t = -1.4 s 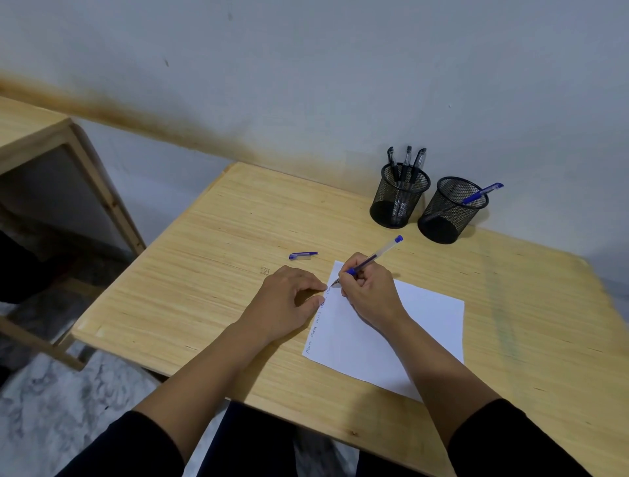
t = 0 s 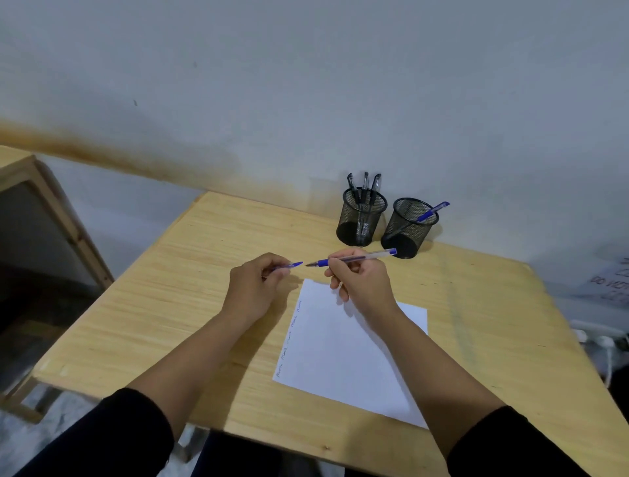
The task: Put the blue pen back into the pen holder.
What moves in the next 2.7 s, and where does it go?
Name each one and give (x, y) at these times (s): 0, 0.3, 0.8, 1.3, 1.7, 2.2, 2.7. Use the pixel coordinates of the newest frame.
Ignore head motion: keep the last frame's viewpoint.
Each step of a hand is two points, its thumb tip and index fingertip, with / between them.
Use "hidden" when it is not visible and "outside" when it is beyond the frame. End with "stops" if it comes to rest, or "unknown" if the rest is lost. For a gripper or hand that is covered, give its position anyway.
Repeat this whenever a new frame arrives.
blue ballpoint pen: (352, 259) (353, 252) (360, 251) (348, 263) (415, 251) (487, 190) (440, 214)
clear and blue pen cap: (289, 267) (296, 262) (315, 263) (308, 251) (405, 212) (520, 177) (463, 206)
left hand: (285, 268)/(291, 266) (299, 263)/(305, 260) (313, 259)/(323, 262) (310, 251)/(319, 250) (399, 221)/(414, 196) (424, 217)/(400, 205) (424, 222)/(395, 203)
right hand: (332, 261)/(329, 263) (336, 255)/(333, 255) (338, 252)/(337, 257) (366, 265)/(359, 264) (411, 246)/(407, 242) (487, 190)/(534, 159) (464, 205)/(463, 196)

